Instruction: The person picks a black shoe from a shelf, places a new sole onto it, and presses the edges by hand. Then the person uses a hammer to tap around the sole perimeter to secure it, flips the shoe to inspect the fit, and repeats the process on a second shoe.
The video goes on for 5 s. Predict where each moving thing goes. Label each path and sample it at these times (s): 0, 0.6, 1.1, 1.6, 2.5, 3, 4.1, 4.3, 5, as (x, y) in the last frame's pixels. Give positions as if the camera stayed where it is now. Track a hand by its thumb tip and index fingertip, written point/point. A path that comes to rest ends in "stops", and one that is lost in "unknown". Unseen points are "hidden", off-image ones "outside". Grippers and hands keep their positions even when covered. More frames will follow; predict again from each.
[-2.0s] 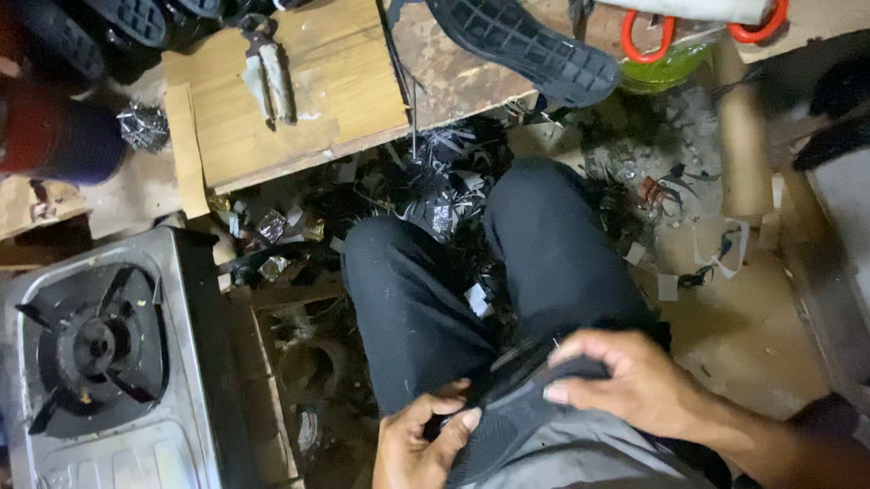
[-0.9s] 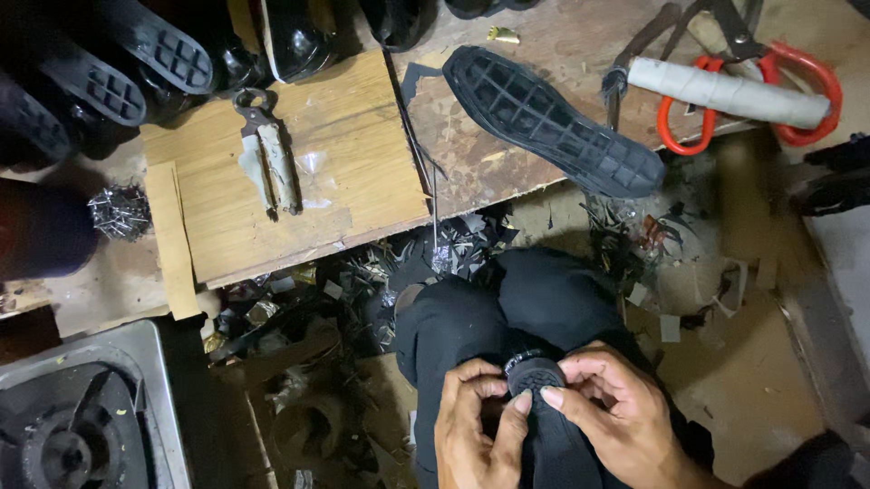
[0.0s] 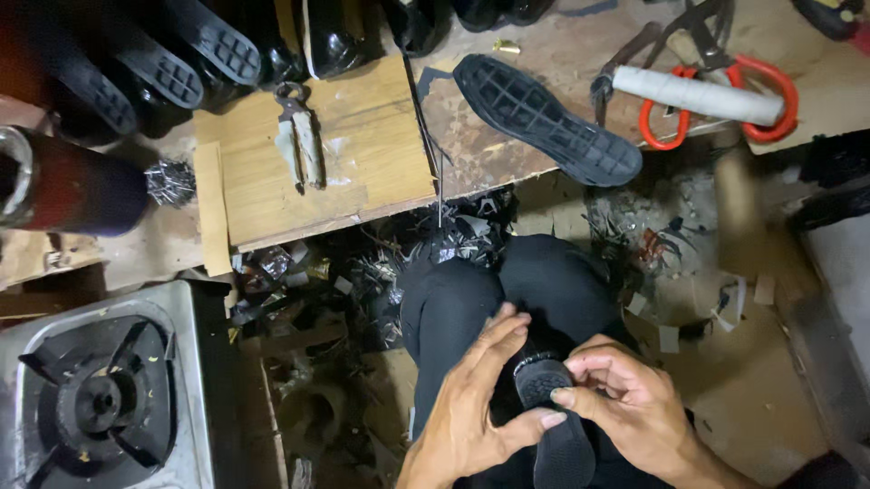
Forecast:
black shoe with rubber sole on a last: (555, 428) outside outside outside outside outside outside outside outside
left hand: (552, 416)/(522, 333) outside/(549, 451) outside/(542, 477) outside/(547, 488) outside outside outside/(514, 485) outside/(554, 464) outside
right hand: (565, 399)/(570, 374) (576, 471)/(583, 441) (572, 476)/(581, 453) outside/(584, 485) outside outside outside outside outside/(593, 483)

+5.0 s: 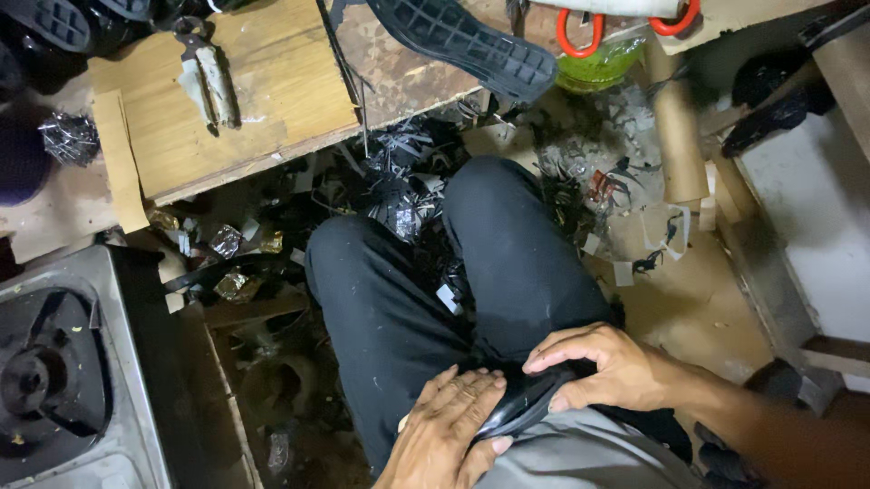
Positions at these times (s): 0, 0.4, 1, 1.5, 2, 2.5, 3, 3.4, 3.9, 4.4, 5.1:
black shoe with rubber sole on a last: (522, 399) (518, 401) (506, 404) (459, 367) (463, 402) (478, 392) (491, 398) (497, 393) (498, 389) (456, 370) (443, 384)
left hand: (505, 443)/(497, 381) (507, 444)/(500, 382) (505, 443)/(492, 374) (427, 375)/(358, 325) (430, 445)/(425, 394) (482, 429)/(465, 385) (481, 433)/(464, 397) (482, 431)/(461, 396) (488, 436)/(467, 400) (403, 388)/(358, 332) (415, 387)/(410, 338)
right hand: (559, 411)/(535, 373) (551, 421)/(531, 377) (519, 429)/(510, 378) (523, 410)/(497, 328) (513, 417)/(494, 385) (495, 422)/(509, 410) (519, 425)/(511, 382) (542, 414)/(535, 383) (542, 411)/(533, 366) (509, 380)/(502, 338) (447, 405)/(434, 349)

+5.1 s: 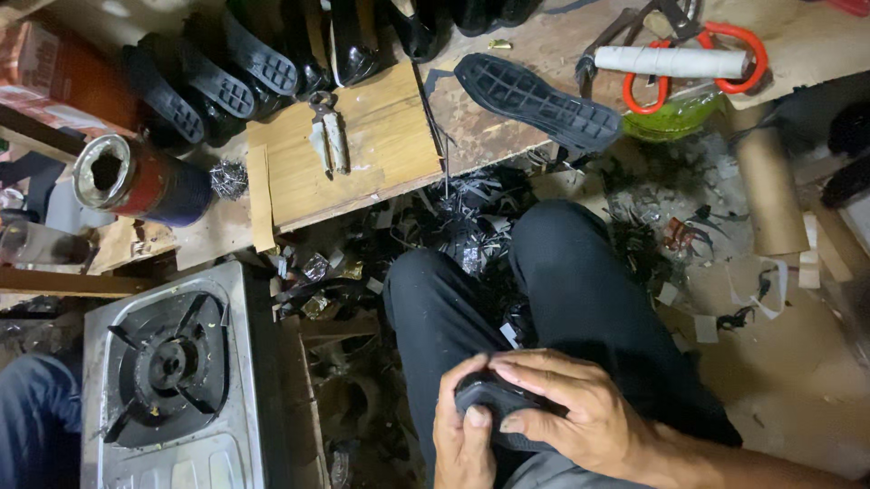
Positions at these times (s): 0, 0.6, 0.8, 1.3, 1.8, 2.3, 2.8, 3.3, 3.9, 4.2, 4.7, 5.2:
black shoe with rubber sole on a last: (508, 405) (479, 390) (471, 379) (534, 387) (550, 384) (543, 355) (543, 344) (539, 348) (571, 396) (598, 438) (609, 462) (617, 395)
hammer with white wrapped handle: (655, 61) (655, 61) (651, 48) (636, 224) (667, 400) (642, 366) (637, 329) (615, 303) (704, 403) (749, 428) (769, 411) (760, 426)
left hand: (483, 405)/(478, 361) (418, 325)/(451, 308) (410, 334)/(446, 296) (475, 291)/(484, 281) (505, 279)/(503, 275) (520, 272)/(513, 269) (563, 312)/(508, 272) (564, 312)/(510, 259) (597, 402)/(575, 345) (630, 452)/(607, 383) (641, 486)/(618, 368) (620, 462)/(635, 439)
right hand: (512, 423)/(503, 369) (564, 166)/(566, 142) (606, 62)/(601, 31) (619, 176)/(648, 104) (616, 382)/(599, 361) (598, 337)/(588, 334) (587, 304)/(580, 302) (559, 274)/(557, 285) (669, 426)/(634, 391) (686, 449)/(648, 407) (683, 436)/(654, 407) (671, 382)/(651, 349)

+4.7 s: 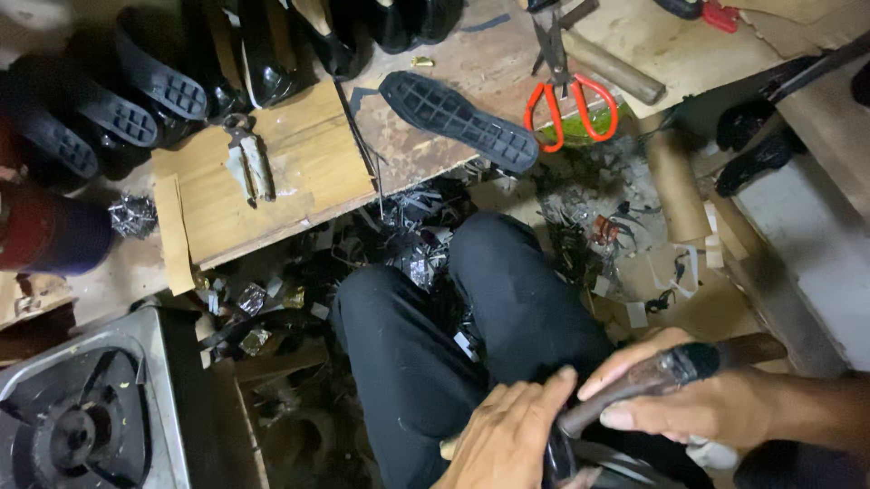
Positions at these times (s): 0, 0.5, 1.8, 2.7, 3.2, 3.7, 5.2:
black shoe with rubber sole on a last: (557, 459) (559, 391) (468, 335) (470, 338) (491, 368) (491, 357) (479, 371)
hammer with white wrapped handle: (687, 387) (682, 401) (584, 371) (539, 325) (587, 344) (579, 337) (617, 356)
left hand: (588, 476)/(558, 366) (567, 458)/(579, 433) (460, 351)/(485, 345) (461, 356)/(496, 351) (427, 332)/(434, 315) (458, 293)/(459, 298) (480, 366)/(466, 341)
right hand: (619, 422)/(594, 398) (605, 372)/(586, 342) (529, 383)/(522, 355) (500, 302)/(498, 307) (540, 326)/(523, 329) (539, 322)/(525, 321) (568, 369)/(547, 349)

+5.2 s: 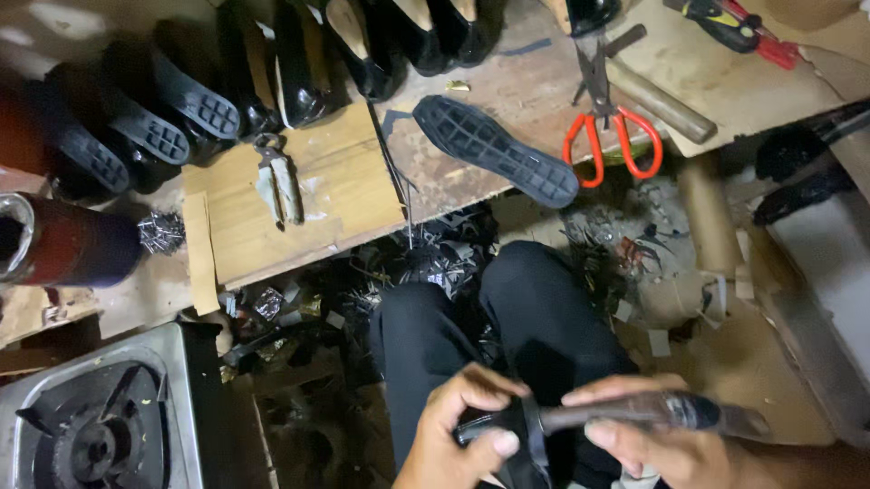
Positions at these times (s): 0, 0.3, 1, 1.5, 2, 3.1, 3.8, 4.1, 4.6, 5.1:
black shoe with rubber sole on a last: (514, 441) outside outside (490, 425) (510, 395) (500, 379) (475, 353) (462, 322) (462, 319) (474, 317)
hammer with white wrapped handle: (657, 427) (692, 475) outside outside (652, 439) (633, 439) (609, 443) (562, 403) (529, 351) (554, 342)
left hand: (515, 437)/(500, 405) outside outside (464, 441)/(504, 426) (493, 400)/(510, 390) (481, 386)/(504, 377) (445, 420)/(413, 351) (413, 359)/(401, 333) (414, 332)/(413, 324) (424, 338)/(407, 327)
right hand: (603, 435)/(579, 408) outside/(603, 487) outside/(547, 447) outside/(525, 483) (603, 417)/(578, 402) (585, 447)/(569, 438) (594, 473)/(582, 428) (567, 439)/(551, 393) (514, 371)/(509, 334) (544, 365)/(545, 333)

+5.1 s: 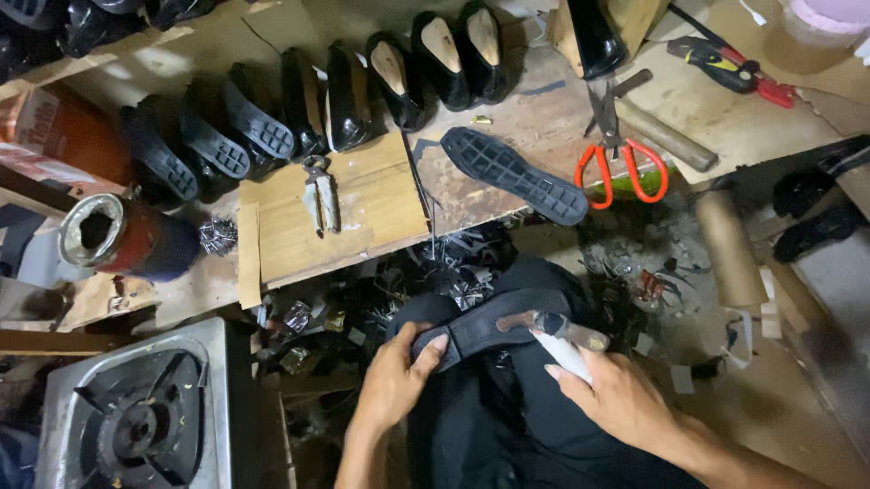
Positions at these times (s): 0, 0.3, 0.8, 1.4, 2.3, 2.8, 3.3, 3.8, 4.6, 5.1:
black shoe with rubber sole on a last: (489, 326) (500, 321) (503, 319) (502, 319) (504, 311) (498, 308) (489, 310) (491, 305) (479, 301) (481, 406)
hammer with white wrapped handle: (565, 353) (585, 332) (603, 348) (770, 347) (668, 343) (579, 373) (565, 348) (498, 365) (550, 153) (610, 350)
left hand: (442, 341)/(426, 332) (501, 366)/(476, 285) (501, 363)/(480, 291) (506, 363)/(483, 287) (513, 360)/(485, 289) (507, 348)/(490, 275) (465, 353)/(427, 309) (461, 348)/(427, 302) (440, 310)/(415, 283) (489, 411)/(449, 343)
right hand: (555, 374)/(557, 345) (584, 372)/(590, 353) (600, 387)/(601, 358) (686, 373)/(672, 336) (634, 353)/(636, 340) (567, 384)/(584, 357) (562, 383)/(568, 357) (503, 387)/(496, 347) (540, 171)/(553, 134) (556, 335)/(545, 287)

